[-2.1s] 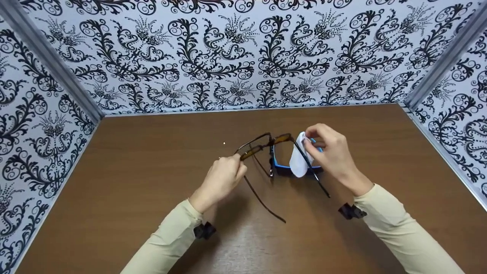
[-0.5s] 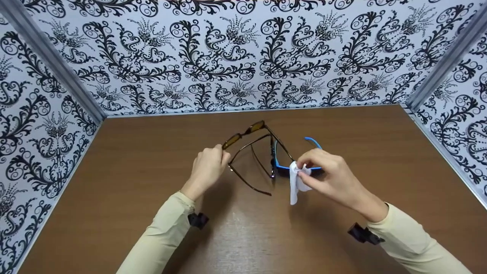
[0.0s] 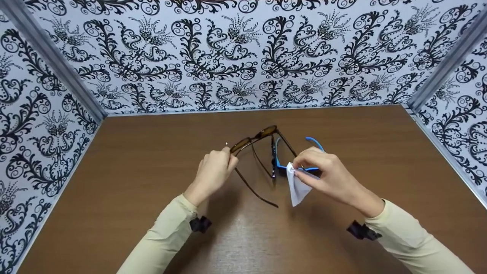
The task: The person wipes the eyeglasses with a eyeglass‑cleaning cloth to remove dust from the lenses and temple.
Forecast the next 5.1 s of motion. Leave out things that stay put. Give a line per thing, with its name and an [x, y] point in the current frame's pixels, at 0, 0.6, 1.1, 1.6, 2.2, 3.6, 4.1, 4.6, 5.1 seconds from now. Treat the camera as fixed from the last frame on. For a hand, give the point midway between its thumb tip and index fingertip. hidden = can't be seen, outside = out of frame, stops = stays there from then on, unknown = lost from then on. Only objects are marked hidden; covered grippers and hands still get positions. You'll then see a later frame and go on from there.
amber-lens brown glasses: [255, 139] [263, 144] [266, 152] [263, 147] [248, 138] [269, 154] [255, 143] [257, 140] [268, 140]
white cleaning cloth: [298, 184] [304, 176] [297, 160] [303, 181] [310, 189] [296, 180] [302, 188] [279, 189] [263, 178]
left hand: [231, 162] [235, 169] [240, 174] [235, 167] [226, 160] [245, 167] [238, 160] [243, 160] [251, 160]
right hand: [295, 173] [300, 165] [294, 150] [300, 168] [303, 175] [303, 168] [304, 176] [283, 178] [267, 168]

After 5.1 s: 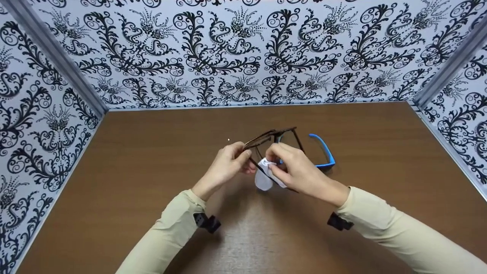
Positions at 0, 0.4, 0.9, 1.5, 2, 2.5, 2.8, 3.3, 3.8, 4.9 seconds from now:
amber-lens brown glasses: [272, 136] [281, 137] [284, 139] [278, 139] [282, 144] [284, 141] [269, 132] [250, 125] [254, 125] [277, 130]
white cleaning cloth: [266, 175] [267, 164] [268, 168] [286, 202] [276, 185] [269, 170] [278, 184] [298, 179] [281, 178] [267, 167]
left hand: [253, 156] [261, 155] [265, 162] [255, 156] [261, 158] [262, 158] [249, 152] [234, 148] [241, 151] [262, 156]
right hand: [270, 165] [267, 156] [267, 158] [287, 189] [273, 172] [271, 162] [282, 172] [304, 166] [289, 170] [271, 164]

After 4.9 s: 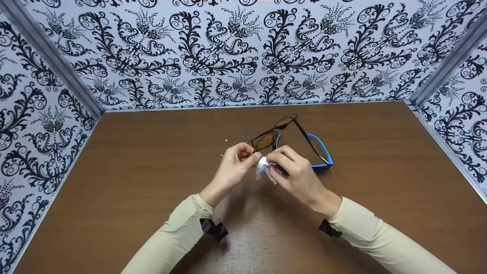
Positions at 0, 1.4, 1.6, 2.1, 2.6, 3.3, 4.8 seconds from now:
amber-lens brown glasses: [275, 131] [266, 136] [248, 131] [210, 135] [207, 162] stops
dark-lens black sunglasses: [274, 144] [274, 144] [274, 144] [274, 144] [274, 144] [274, 144] [279, 153]
white cleaning cloth: [265, 168] [275, 173] [296, 165] [308, 164] [312, 166] [316, 168] [312, 169]
left hand: [260, 157] [243, 150] [226, 146] [190, 150] [192, 174] [192, 174] [257, 175]
right hand: [268, 165] [290, 162] [308, 158] [322, 156] [327, 159] [331, 161] [326, 161]

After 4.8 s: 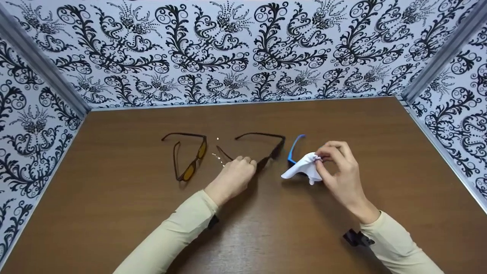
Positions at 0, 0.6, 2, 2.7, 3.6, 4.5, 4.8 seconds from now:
dark-lens black sunglasses: [269, 155] [275, 149] [279, 147] [277, 150] [277, 155] [267, 158] [260, 160]
white cleaning cloth: [304, 167] [292, 163] [270, 153] [265, 170] [266, 167] [273, 177] [287, 168]
left hand: [249, 174] [255, 173] [260, 170] [252, 171] [250, 178] [240, 178] [234, 181]
right hand: [319, 160] [303, 153] [273, 158] [269, 171] [269, 170] [277, 172] [293, 160]

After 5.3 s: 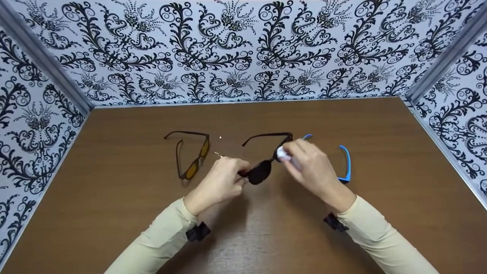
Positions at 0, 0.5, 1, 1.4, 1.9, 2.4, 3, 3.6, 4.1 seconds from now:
dark-lens black sunglasses: [272, 160] [273, 162] [269, 166] [268, 166] [273, 162] [274, 162] [272, 168] [273, 163] [272, 136]
white cleaning cloth: [283, 155] [296, 154] [295, 159] [285, 173] [281, 174] [279, 165] [284, 173] [283, 161] [284, 152]
left hand: [244, 182] [244, 185] [240, 186] [238, 183] [242, 180] [242, 180] [240, 183] [241, 180] [249, 160]
right hand: [284, 156] [295, 148] [293, 154] [286, 167] [284, 171] [282, 165] [283, 167] [285, 162] [291, 154]

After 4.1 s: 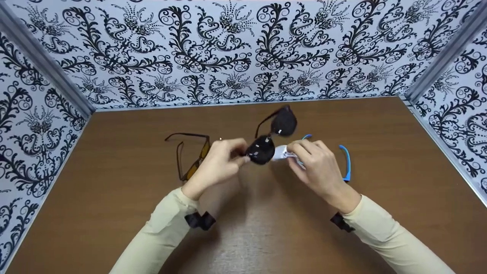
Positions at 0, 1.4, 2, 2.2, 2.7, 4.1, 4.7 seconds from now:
dark-lens black sunglasses: [272, 136] [275, 120] [285, 119] [277, 118] [273, 123] [279, 137] [279, 137]
white cleaning cloth: [283, 153] [268, 134] [267, 128] [257, 135] [260, 133] [257, 145] [264, 160]
left hand: [249, 161] [255, 139] [264, 147] [266, 149] [265, 159] [262, 168] [264, 167]
right hand: [290, 155] [273, 135] [272, 128] [264, 135] [266, 134] [265, 146] [264, 153]

